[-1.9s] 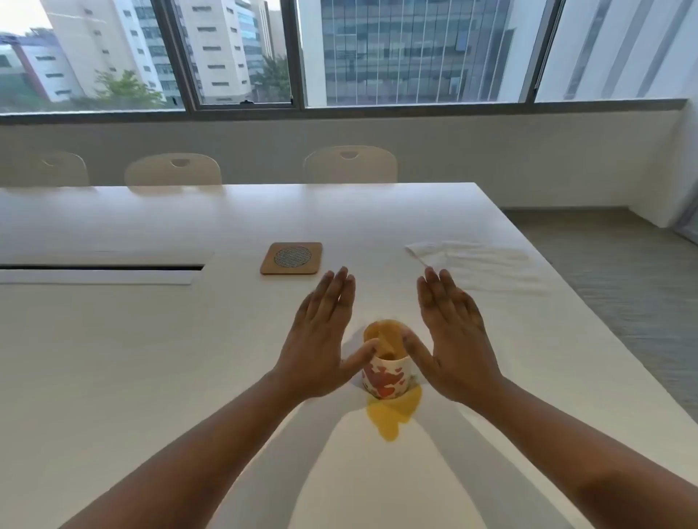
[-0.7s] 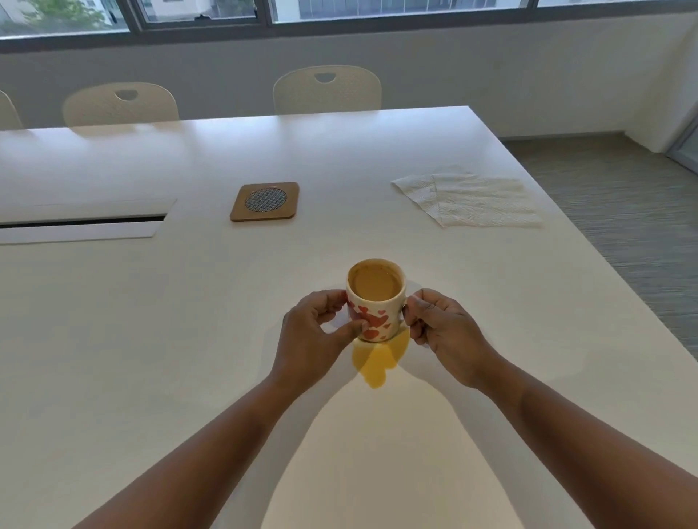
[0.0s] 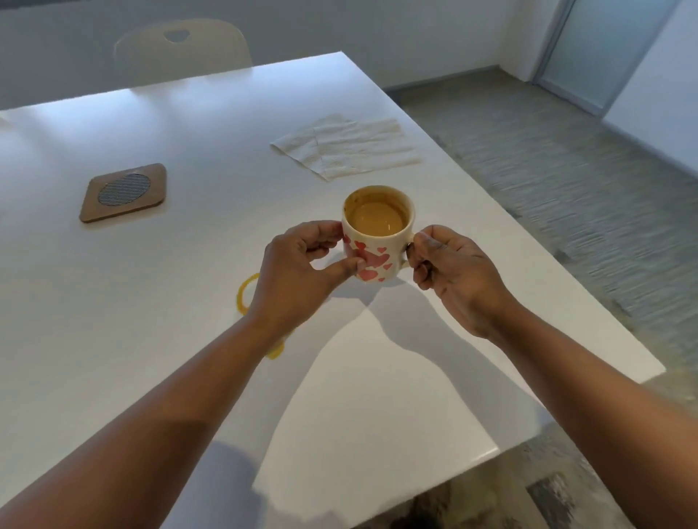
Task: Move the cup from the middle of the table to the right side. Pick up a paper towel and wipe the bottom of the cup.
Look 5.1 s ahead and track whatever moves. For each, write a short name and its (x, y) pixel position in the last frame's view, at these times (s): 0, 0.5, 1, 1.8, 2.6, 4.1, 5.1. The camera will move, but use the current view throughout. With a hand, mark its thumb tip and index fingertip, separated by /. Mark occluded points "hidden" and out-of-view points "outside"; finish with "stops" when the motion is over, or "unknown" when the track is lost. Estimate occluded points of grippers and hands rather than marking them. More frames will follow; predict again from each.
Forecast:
white mug with red hearts: (377, 235) (487, 241) (498, 247) (487, 245) stops
white paper towel: (360, 147) (360, 147) (360, 147) (360, 147) (360, 147) (352, 75) (257, 232)
left hand: (365, 259)/(349, 224) (469, 260)/(455, 226) (477, 262)/(465, 230) (463, 266)/(450, 230) (362, 196)/(356, 175) (315, 64)/(318, 72) (168, 221)/(194, 210)
right hand: (421, 236)/(415, 256) (525, 248)/(516, 264) (532, 254)/(525, 269) (535, 245)/(524, 269) (429, 152)/(420, 149) (385, 59)/(384, 32) (287, 165)/(266, 168)

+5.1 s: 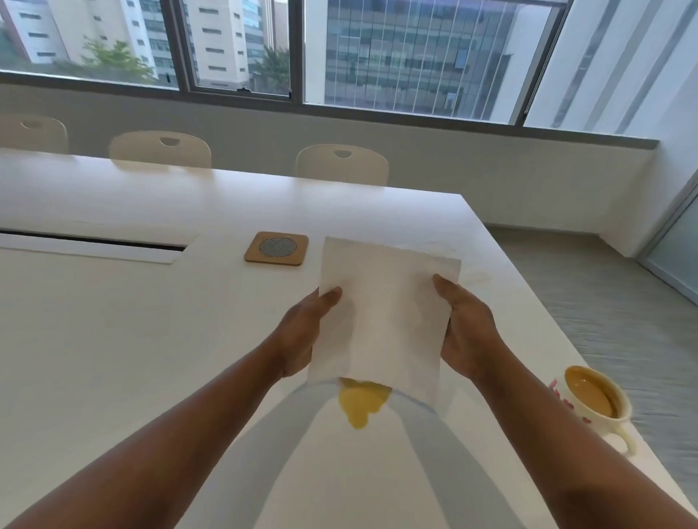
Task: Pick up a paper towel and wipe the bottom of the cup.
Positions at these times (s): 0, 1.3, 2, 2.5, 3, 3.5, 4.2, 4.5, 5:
white paper towel: (384, 319) (397, 327) (395, 370) (405, 358) (421, 354) (427, 358) (503, 371) (608, 416) outside
left hand: (339, 290)/(354, 288) (396, 330)/(399, 290) (373, 330)/(376, 289) (377, 349)/(384, 333) (368, 396)/(387, 348) (374, 397)/(378, 370) (490, 347)/(491, 334) (555, 380)/(543, 343) (605, 448)/(557, 363)
right hand: (433, 282)/(417, 278) (402, 321)/(381, 310) (415, 329)/(399, 323) (428, 322)/(414, 313) (439, 320)/(430, 310) (448, 323)/(441, 314) (527, 352)/(509, 333) (650, 406)/(615, 381) outside

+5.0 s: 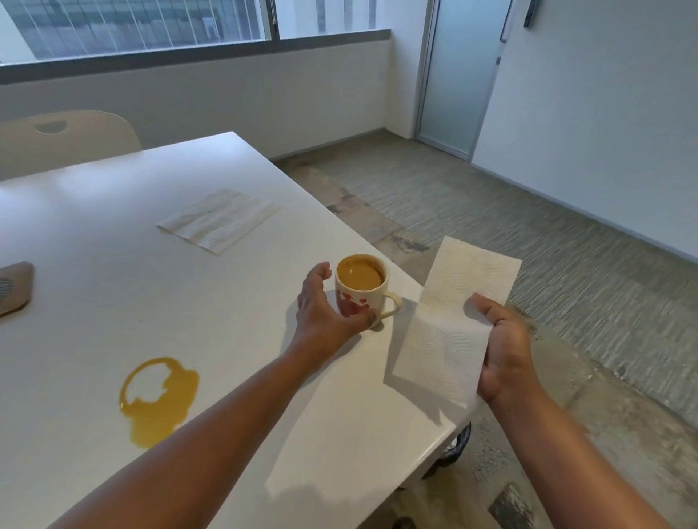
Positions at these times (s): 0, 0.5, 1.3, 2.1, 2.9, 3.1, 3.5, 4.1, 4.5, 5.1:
white mug with red hearts: (361, 287) (361, 288) (360, 273) (367, 263) (375, 274) (375, 277) (380, 284) (377, 279) (372, 283) (363, 285)
white paper towel: (457, 321) (443, 325) (433, 327) (376, 332) (368, 339) (366, 341) (369, 345) (367, 336) (367, 335) (401, 309)
left hand: (380, 314)/(330, 264) (383, 306)/(340, 270) (387, 285)/(342, 251) (395, 271)/(349, 231) (395, 286)/(362, 242) (393, 290)/(366, 242) (391, 302)/(372, 249) (389, 293)/(367, 243) (379, 296)/(364, 248) (372, 299)/(354, 249)
right hand: (470, 298)/(450, 292) (456, 302)/(436, 301) (445, 302)/(424, 299) (405, 280)/(367, 282) (401, 275)/(356, 278) (397, 279)/(353, 284) (401, 279)/(357, 285) (395, 278)/(352, 281) (390, 277)/(350, 286) (421, 277)/(380, 278)

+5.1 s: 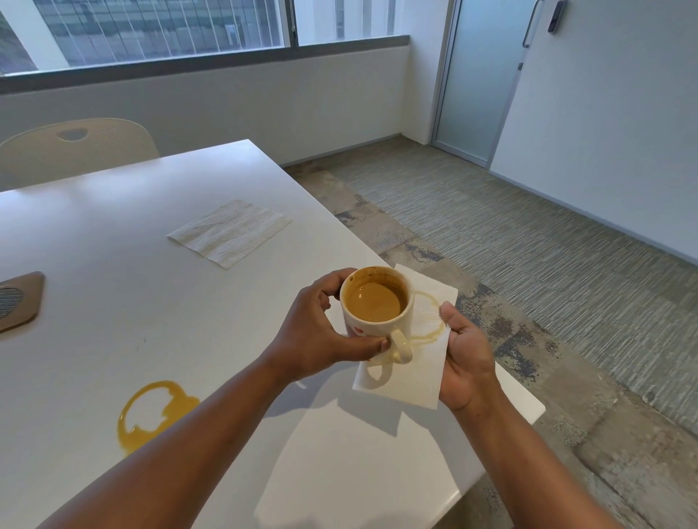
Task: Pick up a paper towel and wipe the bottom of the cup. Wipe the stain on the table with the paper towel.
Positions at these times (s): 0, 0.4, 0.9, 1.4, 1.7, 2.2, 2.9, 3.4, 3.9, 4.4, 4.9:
white mug with red hearts: (376, 313) (351, 305) (330, 307) (320, 309) (313, 309) (310, 308) (313, 312) (312, 305) (318, 309) (323, 311) (349, 308)
white paper towel: (417, 338) (433, 319) (415, 318) (409, 273) (379, 296) (366, 313) (374, 349) (399, 328) (409, 325) (369, 356) (368, 418)
left hand: (386, 334)/(368, 275) (366, 326)/(342, 272) (345, 330)/(324, 280) (333, 332)/(311, 282) (325, 332)/(302, 282) (319, 331)/(297, 282) (325, 338)/(301, 286) (322, 330)/(297, 278) (327, 336)/(305, 283) (332, 338)/(311, 286) (363, 330)/(339, 280)
right hand: (440, 305)/(395, 304) (462, 291)/(431, 288) (452, 307)/(431, 299) (424, 282)/(415, 268) (407, 307)/(390, 302) (371, 329)/(343, 316) (390, 365)/(360, 359) (414, 324)/(396, 299) (434, 346)/(404, 321) (390, 362)/(358, 353) (397, 412)/(366, 412)

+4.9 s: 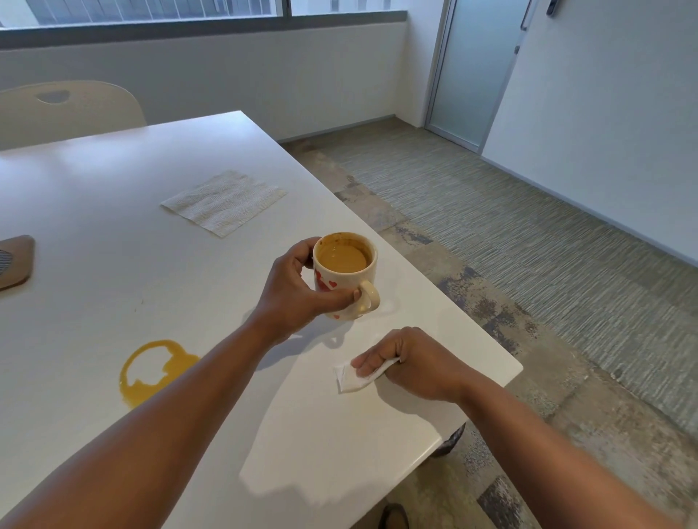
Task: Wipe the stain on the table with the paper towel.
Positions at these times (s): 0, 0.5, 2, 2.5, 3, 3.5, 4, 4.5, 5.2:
white mug with red hearts: (345, 274) (375, 275) stops
white paper towel: (361, 375) (362, 377) (241, 315) (201, 299) (151, 278) (118, 325) (93, 394) (83, 481) (142, 317)
left hand: (360, 290)/(337, 244) (393, 287)/(367, 247) (120, 264)/(134, 295) (67, 360)/(78, 345) (47, 367)/(71, 345) (32, 360)/(59, 347) (8, 373)/(25, 368) (10, 371)/(33, 365) (25, 368)/(47, 367)
right hand: (388, 370)/(360, 369) (384, 369)/(357, 364) (257, 329)/(266, 344) (221, 303)/(223, 311) (181, 280)/(166, 280) (155, 311)/(131, 329) (120, 362)/(101, 385) (98, 434)/(79, 471) (165, 315)/(132, 321)

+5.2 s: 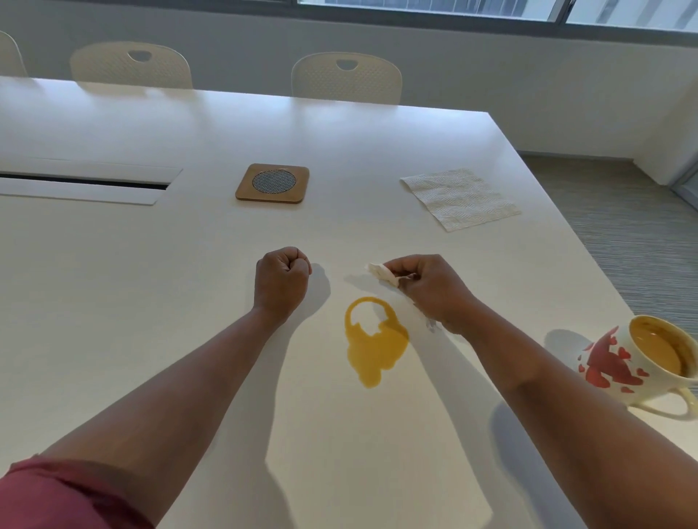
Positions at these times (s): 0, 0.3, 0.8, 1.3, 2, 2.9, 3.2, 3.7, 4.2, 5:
white paper towel: (385, 275) (381, 285) (385, 324) (399, 314) (397, 317) (378, 327) (375, 319) (380, 325) (387, 302) (348, 318)
right hand: (401, 283)/(378, 274) (412, 290)/(380, 287) (402, 324)/(387, 332) (412, 318)/(391, 310) (399, 319)/(406, 327) (392, 324)/(400, 335) (409, 320)/(391, 320) (397, 332)/(379, 324) (398, 312)/(393, 310) (366, 307)/(336, 316)

